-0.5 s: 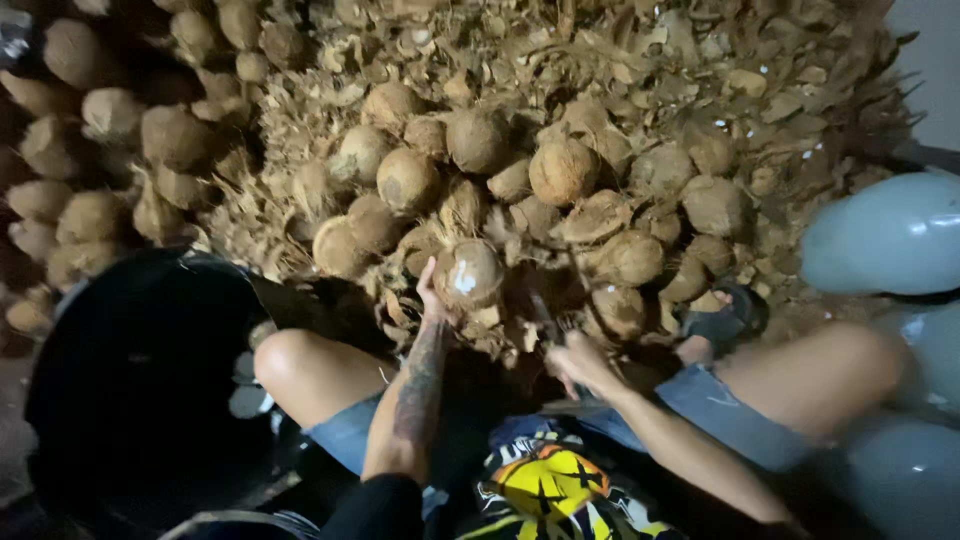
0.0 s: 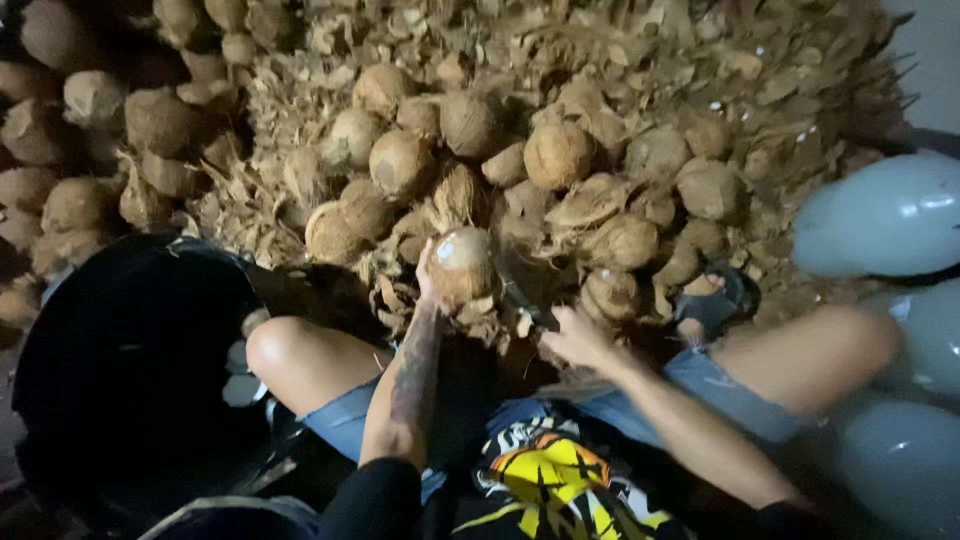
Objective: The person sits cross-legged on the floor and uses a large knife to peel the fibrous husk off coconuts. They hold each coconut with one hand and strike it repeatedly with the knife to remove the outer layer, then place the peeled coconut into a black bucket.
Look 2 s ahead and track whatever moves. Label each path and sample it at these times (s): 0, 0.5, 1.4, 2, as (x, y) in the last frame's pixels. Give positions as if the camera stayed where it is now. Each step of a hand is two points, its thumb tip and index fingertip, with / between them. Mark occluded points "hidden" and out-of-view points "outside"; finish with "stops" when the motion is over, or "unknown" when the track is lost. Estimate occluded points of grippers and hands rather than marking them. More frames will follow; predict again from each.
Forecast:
large cleaver knife: (523, 295) (533, 280) (550, 269) (588, 250)
right hand: (540, 346)/(545, 342) (535, 342)/(536, 349) (547, 353)/(559, 364) (544, 353)/(547, 364)

